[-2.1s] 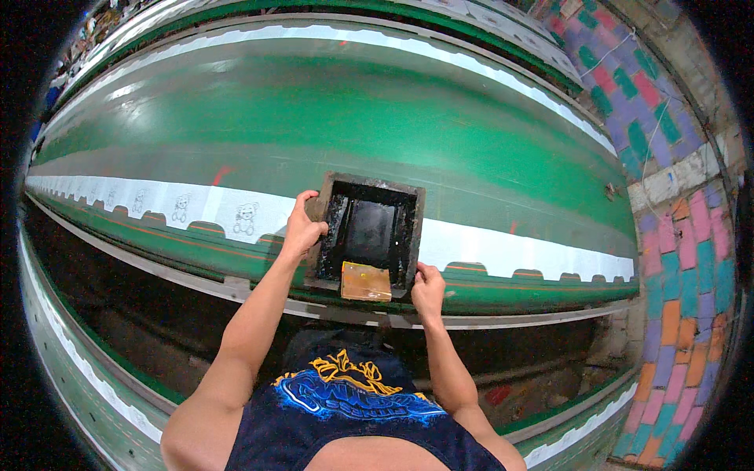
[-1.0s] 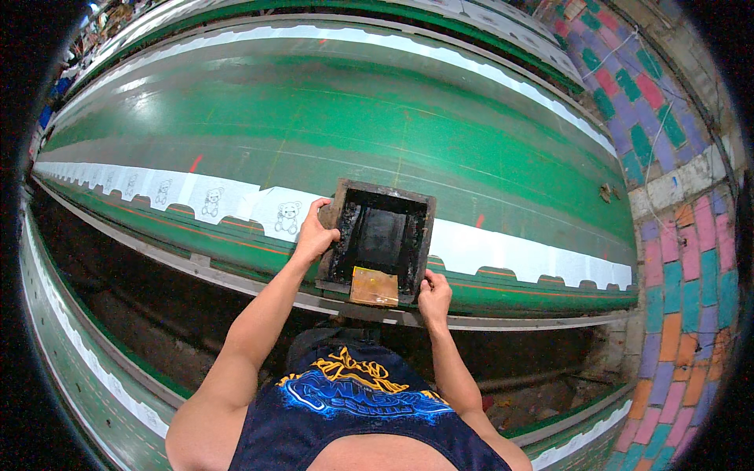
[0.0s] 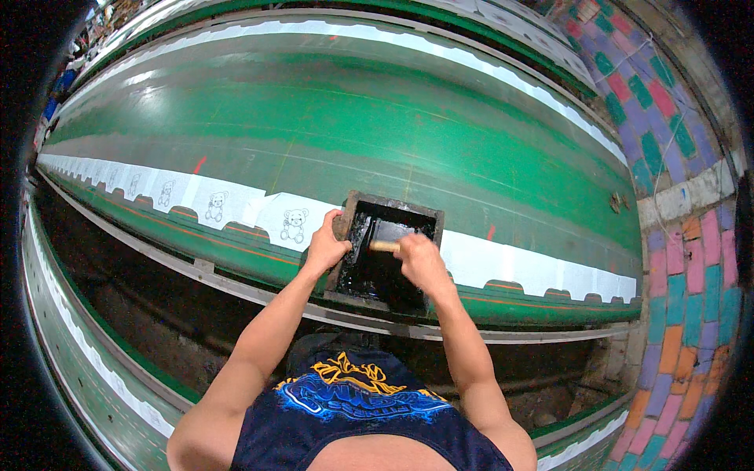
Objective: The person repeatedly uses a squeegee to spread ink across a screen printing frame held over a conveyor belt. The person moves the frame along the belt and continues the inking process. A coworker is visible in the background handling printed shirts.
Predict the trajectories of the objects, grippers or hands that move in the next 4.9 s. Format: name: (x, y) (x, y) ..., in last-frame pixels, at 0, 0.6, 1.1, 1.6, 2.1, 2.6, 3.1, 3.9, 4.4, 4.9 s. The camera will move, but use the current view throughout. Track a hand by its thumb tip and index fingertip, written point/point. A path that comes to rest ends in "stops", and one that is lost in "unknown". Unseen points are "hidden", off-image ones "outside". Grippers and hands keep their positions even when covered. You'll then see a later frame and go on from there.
wooden screen printing frame with black ink: (386, 253) (387, 254) (390, 253) (474, 228) (464, 266) (460, 268) (460, 268) (463, 268) (505, 260) (541, 255)
wooden squeegee: (390, 246) (381, 301) (385, 299) (475, 276) (463, 312) (465, 311) (471, 271) (467, 312) (507, 301) (542, 297)
left hand: (347, 244)/(338, 212) (348, 245)/(339, 213) (350, 238)/(344, 206) (434, 217)/(426, 184) (427, 255)/(421, 224) (425, 259)/(417, 227) (426, 259)/(419, 227) (427, 260)/(419, 227) (471, 248)/(465, 216) (515, 249)/(508, 218)
right hand: (399, 254)/(403, 250) (389, 318)/(388, 296) (430, 288)/(437, 278) (511, 260)/(513, 250) (493, 297)/(499, 286) (481, 314)/(491, 295) (479, 277)/(482, 272) (487, 312)/(498, 296) (532, 288)/(535, 282) (559, 285)/(562, 277)

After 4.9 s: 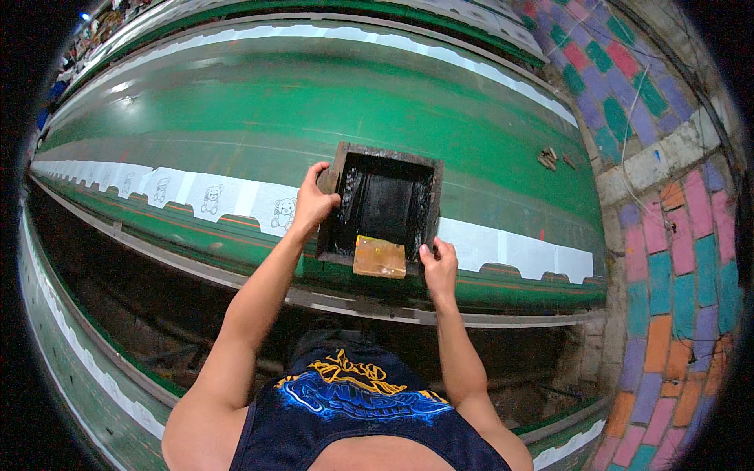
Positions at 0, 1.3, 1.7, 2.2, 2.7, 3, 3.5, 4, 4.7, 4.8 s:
wooden screen printing frame with black ink: (382, 207) (375, 239) (377, 241) (376, 241) (405, 236) (461, 217) (466, 238) (459, 252) stops
wooden squeegee: (379, 258) (374, 269) (387, 211) (373, 286) (400, 283) (463, 263) (466, 283) (457, 296) (464, 286) (464, 285)
left hand: (336, 198)/(327, 165) (335, 233)/(328, 200) (338, 232)/(328, 200) (337, 233)/(328, 200) (361, 225)/(354, 191) (423, 206)/(413, 173) (429, 229)/(417, 197) (424, 244)/(414, 212) stops
right hand: (420, 247)/(433, 238) (383, 280)/(382, 268) (392, 221)/(392, 212) (389, 295)/(393, 275) (443, 269)/(448, 260) (498, 249)/(503, 240) (498, 269)/(503, 259) (487, 282)/(494, 271) (473, 295)/(471, 282) (474, 290)/(472, 280)

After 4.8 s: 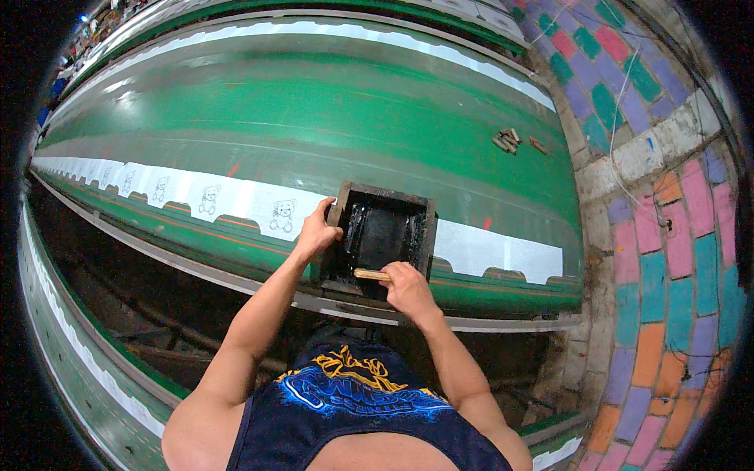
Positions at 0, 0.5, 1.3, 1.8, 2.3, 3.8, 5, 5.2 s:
wooden screen printing frame with black ink: (381, 243) (380, 244) (393, 240) (471, 220) (462, 252) (459, 259) (519, 232) (538, 232)
wooden squeegee: (376, 276) (378, 246) (388, 285) (467, 265) (457, 294) (471, 238) (518, 272) (537, 268)
left hand: (338, 233)/(332, 198) (338, 235)/(329, 200) (354, 229)/(346, 197) (432, 210)/(422, 177) (426, 244)/(417, 212) (425, 249)/(415, 220) (489, 221)/(481, 191) (510, 221)/(502, 190)
right hand: (389, 282)/(387, 271) (394, 254)/(388, 243) (434, 269)/(438, 266) (509, 246)/(509, 244) (493, 276)/(496, 273) (479, 247)/(476, 240) (548, 256)/(547, 255) (566, 252)/(563, 250)

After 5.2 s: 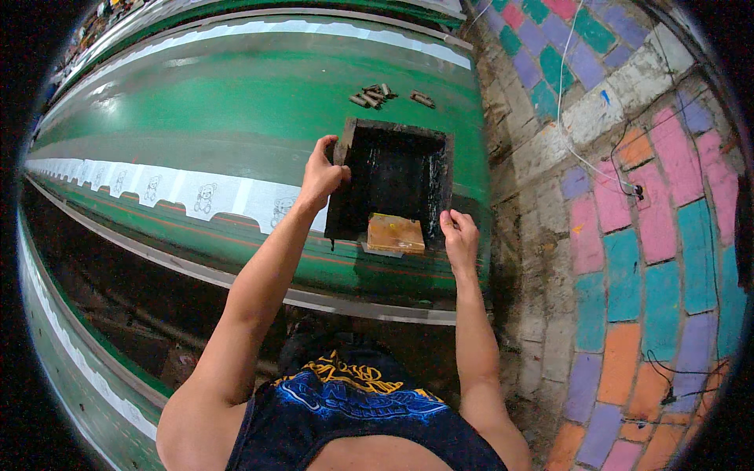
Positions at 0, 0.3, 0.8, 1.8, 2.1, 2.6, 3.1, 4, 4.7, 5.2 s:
wooden screen printing frame with black ink: (391, 186) (393, 204) (385, 237) (385, 246) (385, 243) (385, 243) (383, 242) (515, 298) (550, 270) (543, 210)
wooden squeegee: (395, 234) (394, 253) (384, 284) (387, 278) (393, 211) (382, 285) (381, 284) (503, 342) (545, 310) (551, 248)
left hand: (343, 174)/(335, 141) (350, 193)/(341, 159) (343, 227)/(334, 196) (344, 235)/(336, 205) (345, 231)/(336, 200) (346, 233)/(336, 201) (344, 229)/(335, 200) (489, 287)/(489, 253) (529, 262)/(527, 231) (525, 206)/(514, 180)
right hand: (440, 212)/(446, 212) (434, 236)/(443, 234) (420, 268)/(431, 264) (396, 286)/(394, 275) (402, 217)/(401, 210) (390, 298)/(391, 280) (417, 269)/(428, 271) (535, 339)/(536, 335) (567, 303)/(566, 299) (568, 234)/(567, 231)

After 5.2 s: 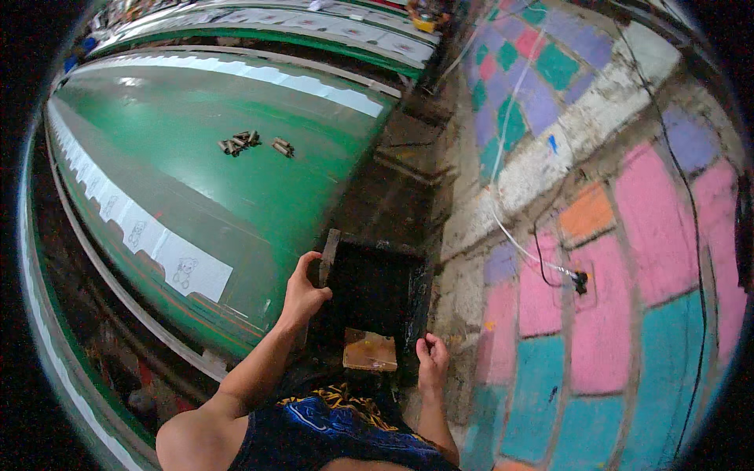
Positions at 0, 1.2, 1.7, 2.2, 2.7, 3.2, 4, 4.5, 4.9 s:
wooden screen printing frame with black ink: (370, 301) (430, 121) (428, 85) (414, 69) (399, 57) (372, 46) (372, 50) (377, 39) (369, 60)
wooden squeegee: (369, 351) (424, 175) (427, 127) (418, 101) (404, 85) (377, 72) (362, 71) (362, 60) (355, 92)
left hand: (329, 290)/(320, 256) (391, 147)/(382, 131) (398, 105)/(391, 92) (390, 91)/(378, 82) (381, 83)/(367, 77) (357, 79)/(342, 77) (368, 94)/(367, 102) (371, 91)/(374, 95) (364, 122)/(366, 128)
right hand: (419, 339)/(424, 335) (446, 169)/(448, 172) (444, 125)/(445, 127) (422, 93)/(422, 95) (399, 77)/(398, 78) (367, 63)/(364, 64) (336, 72)/(331, 75) (324, 64)/(317, 71) (322, 99)/(315, 109)

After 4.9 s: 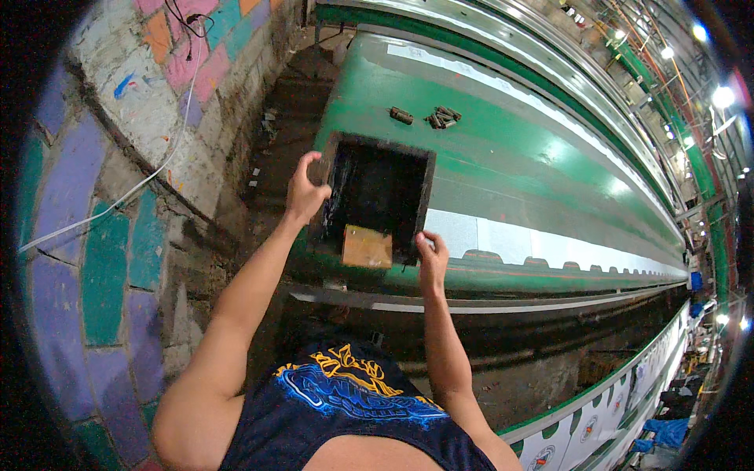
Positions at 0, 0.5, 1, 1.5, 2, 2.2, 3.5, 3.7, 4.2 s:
wooden screen printing frame with black ink: (375, 198) (364, 221) (363, 220) (369, 217) (386, 215) (472, 284) stops
wooden squeegee: (368, 247) (363, 272) stops
left hand: (326, 188)/(319, 156) (323, 221)/(316, 192) (322, 223)/(316, 195) (326, 225)/(317, 196) (323, 221)/(309, 184) (331, 204)/(324, 172) (393, 422)/(404, 439) (390, 433)/(402, 450) (389, 420)/(400, 434)
right hand: (419, 234)/(419, 232) (405, 260)/(410, 258) (400, 262)/(410, 259) (404, 264)/(413, 263) (407, 275)/(410, 273) (417, 284)/(422, 280) (368, 451)/(371, 451) (365, 459)/(370, 460) (379, 441)/(381, 438)

